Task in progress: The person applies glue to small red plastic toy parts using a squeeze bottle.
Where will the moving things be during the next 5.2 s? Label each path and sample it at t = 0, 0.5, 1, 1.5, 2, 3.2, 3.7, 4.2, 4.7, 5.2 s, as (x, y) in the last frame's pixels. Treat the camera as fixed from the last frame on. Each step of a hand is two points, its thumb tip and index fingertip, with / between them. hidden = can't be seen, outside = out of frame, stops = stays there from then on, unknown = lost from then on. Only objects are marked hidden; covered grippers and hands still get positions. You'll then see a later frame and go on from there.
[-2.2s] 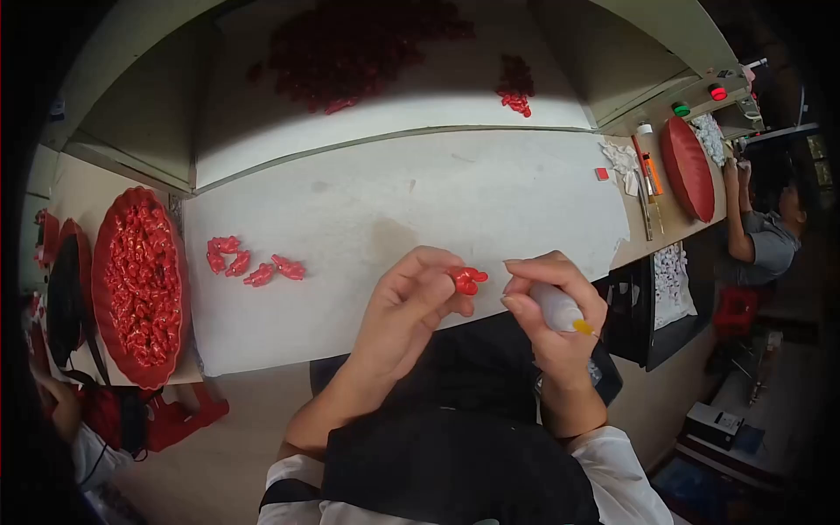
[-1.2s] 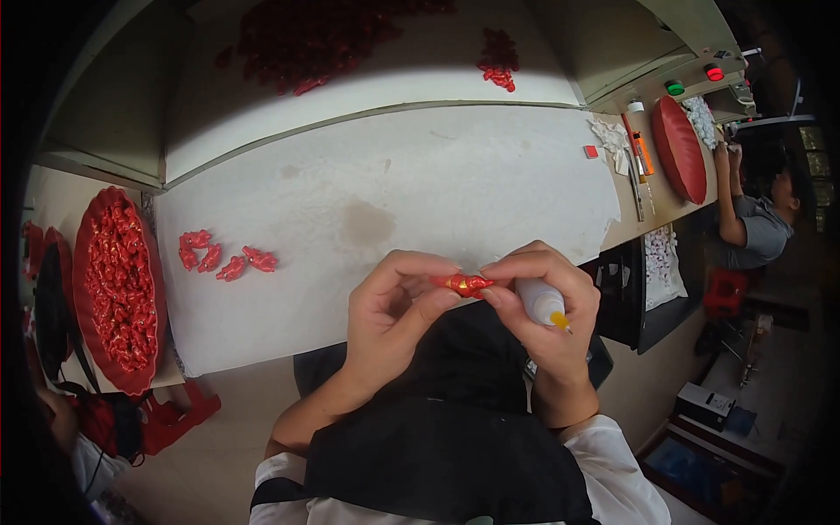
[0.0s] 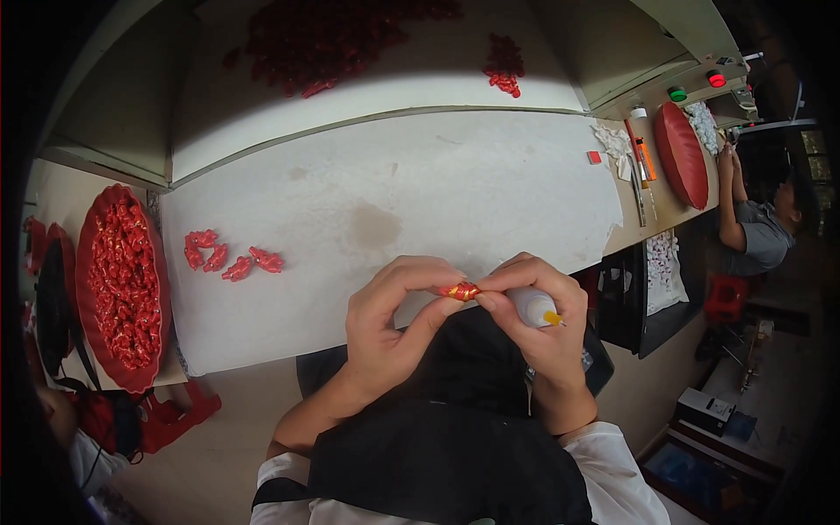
glue squeeze bottle with yellow nozzle: (533, 307) (531, 302) (571, 361) (617, 441) hidden (557, 351) (516, 275) (488, 317) (494, 286) (482, 275)
red and gold toy figure body: (461, 290) (460, 283) (460, 283) (528, 411) hidden (484, 338) (438, 256) (432, 258) (421, 264) (406, 260)
left hand: (456, 300)/(453, 282) (451, 297)/(452, 268) (451, 294)/(452, 266) (507, 423)/(529, 410) (561, 524)/outside (463, 334)/(470, 312) (429, 268)/(430, 238) (411, 271)/(423, 248) (409, 270)/(417, 241) (408, 270)/(410, 239)

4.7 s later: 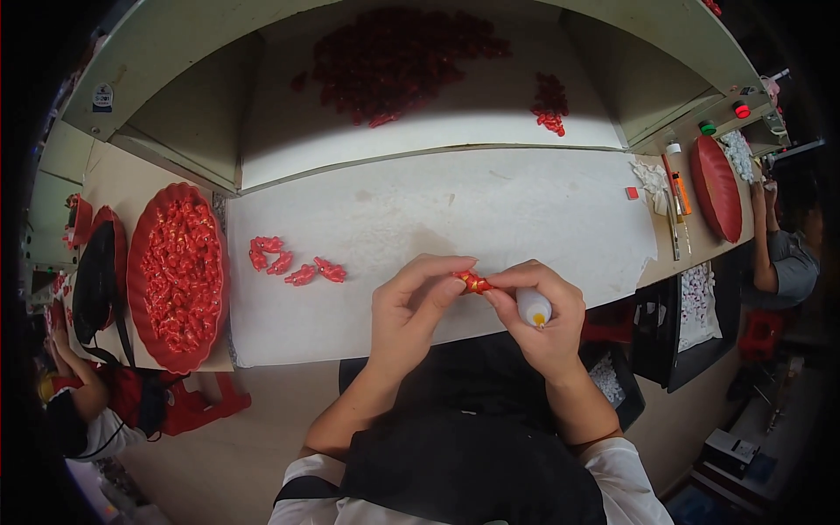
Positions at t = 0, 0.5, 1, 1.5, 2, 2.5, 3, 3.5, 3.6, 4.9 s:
glue squeeze bottle with yellow nozzle: (533, 307) (523, 297) (516, 290) (547, 308) (570, 308) (561, 305) (578, 306) (608, 349) (611, 354) (555, 387)
red and gold toy figure body: (471, 282) (458, 278) (378, 251) (349, 247) (323, 243) (299, 239) stops
red and gold toy figure body: hidden hidden hidden hidden hidden (449, 254) (478, 285) (488, 306) (489, 309) (490, 317)
left hand: (459, 288)/(468, 263) (458, 289)/(462, 261) (389, 259)/(390, 240) (337, 255)/(335, 218) (453, 80)/(457, 69) (436, 260)/(449, 235) (460, 290)/(473, 267) (469, 303)/(478, 288) (471, 306)/(480, 291) (475, 315)/(482, 299)
right hand: (489, 293)/(494, 280) (484, 286)/(486, 277) (473, 282)/(474, 262) (510, 298)/(516, 275) (535, 300)/(547, 271) (550, 319)/(548, 273) (568, 322)/(576, 266) (577, 372)/(627, 334) (576, 381)/(629, 340) (512, 411)/(567, 380)

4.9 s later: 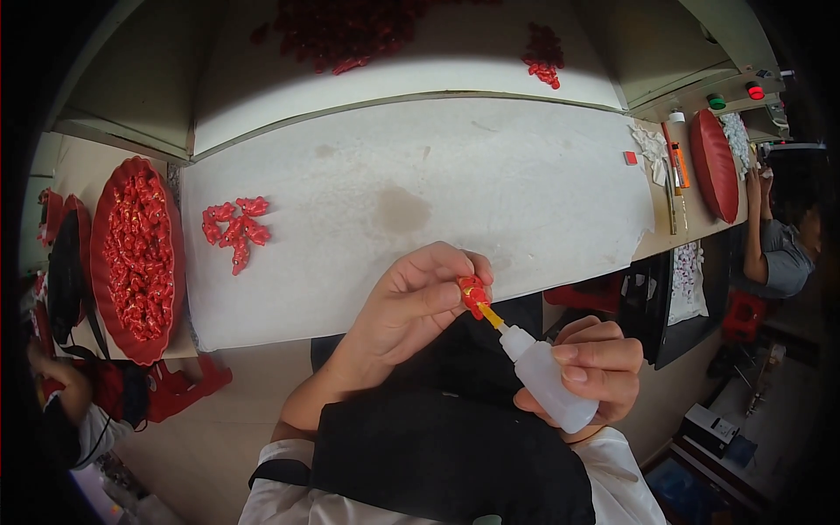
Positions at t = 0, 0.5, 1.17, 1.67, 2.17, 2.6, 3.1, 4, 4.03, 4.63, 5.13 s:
glue squeeze bottle with yellow nozzle: (549, 381) (550, 383) (548, 384) (548, 384) (549, 383) (550, 381) (551, 385) (586, 79) (584, 71) (597, 90) (588, 301)
red and gold toy figure body: (472, 294) (474, 294) (474, 295) (474, 297) (473, 297) (474, 298) (472, 298) (439, 282) (439, 280) (444, 279) (477, 290)
small red toy limb piece: hidden hidden hidden hidden hidden hidden hidden hidden hidden (544, 87) (513, 291)
left hand: (455, 291)/(463, 272) (455, 291)/(464, 272) (454, 298)/(465, 275) (455, 299)/(465, 277) (452, 297)/(465, 275) (455, 301)/(465, 278) (451, 298)/(465, 277) (417, 283)/(433, 253) (416, 282)/(432, 252) (422, 280)/(438, 251) (456, 292)/(473, 266)
right hand: (497, 404)/(564, 378) (498, 408)/(564, 381) (497, 409)/(563, 380) (496, 410)/(560, 382) (500, 412)/(563, 381) (500, 407)/(565, 377) (500, 412)/(567, 384) (562, 80)/(570, 66) (562, 70)/(569, 58) (548, 94)/(542, 83) (514, 301)/(518, 280)

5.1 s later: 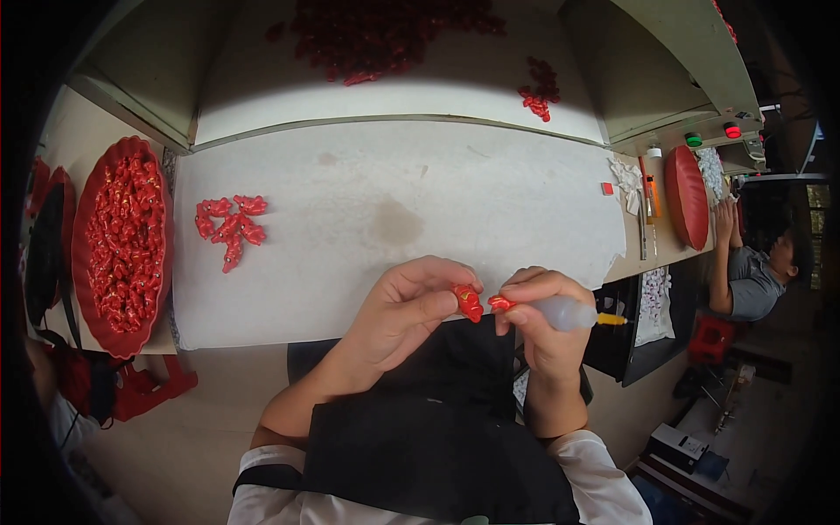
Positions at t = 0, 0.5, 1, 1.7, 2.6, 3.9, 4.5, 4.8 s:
glue squeeze bottle with yellow nozzle: (567, 314) (549, 340) (547, 356) (535, 360) (513, 368) (526, 361) stops
red and gold toy figure body: (467, 302) (470, 306) (471, 311) (468, 311) (455, 315) (461, 309) (461, 302) (465, 294)
small red toy limb piece: (500, 303) (484, 311) (485, 315) (478, 316) hidden (471, 316) (472, 314) (474, 307)
left hand: (447, 303)/(464, 279) (456, 311)/(468, 289) (458, 313)/(470, 294) (457, 314)/(469, 295) (445, 319)/(455, 301) (446, 311)/(462, 291) (448, 306)/(459, 281) (452, 302)/(459, 271)
right hand: (500, 313)/(505, 294) (485, 322)/(491, 304) (488, 327)/(495, 306) (478, 327)/(490, 308) (471, 332)/(477, 318) (472, 327)/(484, 308) unknown

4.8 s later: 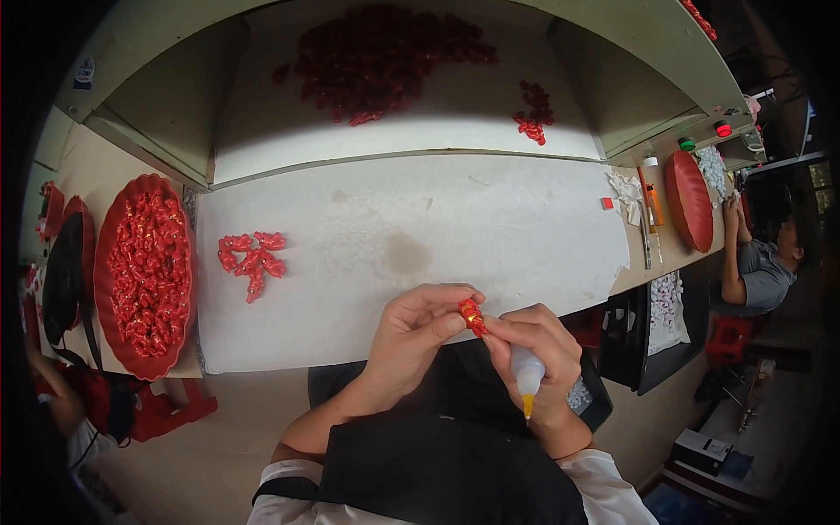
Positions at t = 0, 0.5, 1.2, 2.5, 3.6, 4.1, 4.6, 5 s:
glue squeeze bottle with yellow nozzle: (526, 370) (525, 372) (522, 373) (500, 352) (520, 367) (523, 369) stops
red and gold toy figure body: (471, 315) (468, 312) (466, 314) (452, 303) (463, 312) (466, 318) stops

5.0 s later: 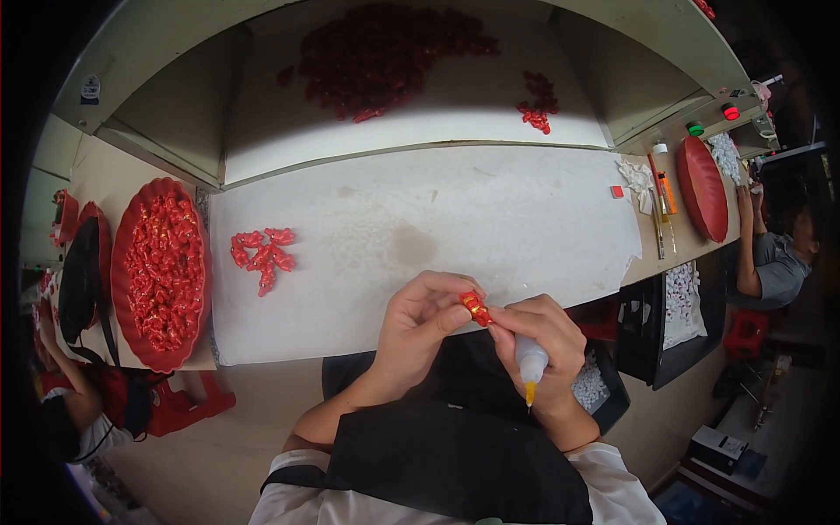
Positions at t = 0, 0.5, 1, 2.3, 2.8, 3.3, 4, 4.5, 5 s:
glue squeeze bottle with yellow nozzle: (532, 360) (531, 360) (533, 347) (539, 323) (571, 285) (569, 266) stops
red and gold toy figure body: (474, 306) (474, 306) (475, 307) (390, 261) hidden hidden hidden hidden (317, 257)
small red toy limb piece: (483, 316) (482, 317) (486, 312) (402, 258) hidden hidden hidden hidden hidden
small pile of red toy limb pieces: (538, 102) (538, 102) (538, 102) (538, 102) (538, 102) (542, 101) (493, 85) stops
left hand: (464, 314)/(466, 290) (464, 315)/(466, 290) (465, 318)/(466, 296) (381, 275)/(387, 253) (390, 244)/(410, 204) (551, 116)/(558, 90) (493, 64)/(488, 55) (473, 27)/(466, 10) (456, 72)/(454, 65)
right hand: (489, 323)/(497, 308) (487, 325)/(495, 310) (487, 321)/(499, 306) (506, 303)/(517, 285) (550, 268)/(560, 258) (548, 247)/(556, 239) stops

